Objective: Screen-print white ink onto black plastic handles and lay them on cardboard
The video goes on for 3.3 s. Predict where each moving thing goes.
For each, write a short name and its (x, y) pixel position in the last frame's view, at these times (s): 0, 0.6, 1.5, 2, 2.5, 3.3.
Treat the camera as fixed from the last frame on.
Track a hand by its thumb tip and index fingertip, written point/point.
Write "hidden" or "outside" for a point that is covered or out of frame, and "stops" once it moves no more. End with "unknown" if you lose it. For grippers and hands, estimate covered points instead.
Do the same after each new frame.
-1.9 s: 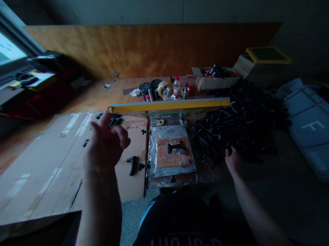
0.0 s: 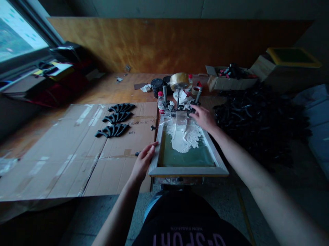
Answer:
screen printing frame: (186, 130) (190, 109) (190, 109) (190, 109) (185, 139) (182, 146)
clear ink squeegee: (181, 122) (181, 122) (181, 122) (181, 122) (181, 122) (179, 144)
black plastic handle: hidden (177, 145) (153, 153) (133, 159) stops
black plastic handle: hidden hidden (207, 134) (182, 146) hidden hidden
right hand: (193, 115)/(193, 108) (181, 151)/(182, 151) (210, 136)/(209, 133) (184, 148)/(180, 145) (203, 133)/(200, 131) (187, 148)/(183, 150)

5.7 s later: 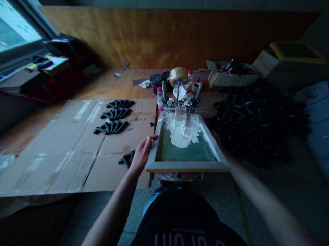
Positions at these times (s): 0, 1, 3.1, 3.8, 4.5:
screen printing frame: (184, 140) (181, 143) (184, 142) (182, 143) (188, 127)
clear ink squeegee: (180, 117) (183, 143) (181, 121) (181, 143) (178, 114)
left hand: (151, 137)/(157, 136) (161, 150)/(158, 145) (151, 139)/(156, 137) (161, 149)/(159, 146) (143, 122)/(154, 122)
right hand: (202, 134)/(199, 133) (183, 145)/(180, 143) unknown

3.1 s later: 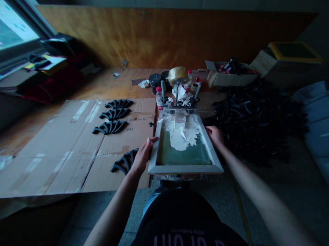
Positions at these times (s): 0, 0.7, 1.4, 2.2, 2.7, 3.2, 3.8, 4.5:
screen printing frame: (183, 141) (181, 142) (187, 127) (187, 102) (187, 102) (184, 139) (181, 142) (184, 137)
clear ink squeegee: (180, 120) (181, 142) (177, 113) (177, 113) (177, 113) (177, 113) (182, 146) (169, 97)
black plastic handle: hidden hidden hidden (202, 140) (185, 142) hidden hidden hidden
left hand: (150, 138)/(156, 137) (160, 149)/(159, 146) (142, 121)/(153, 122) (126, 166)/(132, 169) (131, 144)/(132, 151) (147, 136)/(155, 135) (160, 152)/(157, 147) (142, 129)/(154, 131)

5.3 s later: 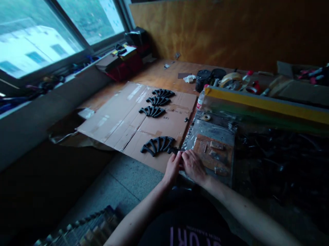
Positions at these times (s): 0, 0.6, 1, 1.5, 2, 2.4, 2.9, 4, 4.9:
screen printing frame: (252, 115) (252, 115) (252, 115) (252, 115) (252, 115) (252, 115) (252, 115) (252, 115) (218, 151)
black plastic handle: (169, 143) (169, 143) (165, 141) (158, 132) (156, 127) stops
black plastic handle: (164, 143) (164, 143) (159, 139) (153, 130) (151, 124) stops
black plastic handle: (159, 143) (159, 143) (154, 136) (148, 127) (146, 121) (146, 121) (147, 120) (150, 122) (150, 122)
black plastic handle: (154, 146) (154, 146) (148, 136) (143, 126) (141, 121) (141, 120) (142, 119) (146, 122) (146, 122)
black plastic handle: (148, 149) (142, 140) (140, 134) (135, 126) (134, 121) (133, 120) (135, 118) (141, 122) (141, 122)
black plastic handle: (175, 151) (171, 141) (171, 141) (170, 143) stops
right hand: (182, 158)/(182, 158) (157, 150)/(160, 144) (162, 149)/(161, 144) (176, 143)/(174, 141) (181, 143)/(181, 142) (176, 141)/(177, 141) (178, 141)/(178, 141) (245, 159)/(238, 156) unknown

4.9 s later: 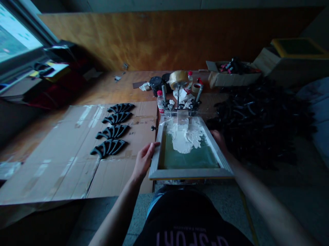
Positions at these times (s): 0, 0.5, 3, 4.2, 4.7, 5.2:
screen printing frame: (187, 146) (183, 147) (188, 144) (186, 145) (188, 112) (188, 112)
clear ink squeegee: (182, 122) (184, 150) (182, 121) stops
black plastic handle: hidden hidden hidden hidden (183, 146) (129, 163)
left hand: (153, 144)/(158, 143) (163, 155)/(160, 149) (151, 140)/(159, 139) (154, 143)/(158, 141) (171, 144)/(177, 147) (134, 163)/(131, 172)

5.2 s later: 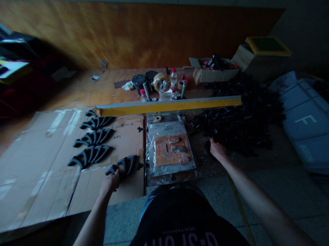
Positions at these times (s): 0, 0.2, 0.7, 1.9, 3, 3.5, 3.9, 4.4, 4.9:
screen printing frame: (167, 110) (167, 110) (172, 144) (172, 146) (172, 108) (172, 108) (173, 143) (172, 145) (172, 146)
clear ink squeegee: (166, 119) (166, 119) (166, 119) (166, 125) hidden hidden (167, 118) (170, 151) (163, 138)
black plastic handle: (208, 146) (183, 143) hidden hidden (100, 181) (104, 179) (107, 177) stops
left hand: (121, 168)/(119, 178) (127, 152)/(124, 162) (137, 143)/(145, 140) (145, 149)/(144, 144) (113, 170)/(116, 177) (120, 130)/(127, 132) (131, 138)/(140, 138) (151, 157)/(148, 151) (151, 155)/(147, 149)
right hand: (211, 145)/(211, 140) (188, 144)/(184, 141) (190, 135)/(185, 133) (170, 126)/(166, 116) (206, 148)/(201, 148) (182, 145)/(175, 144) unknown

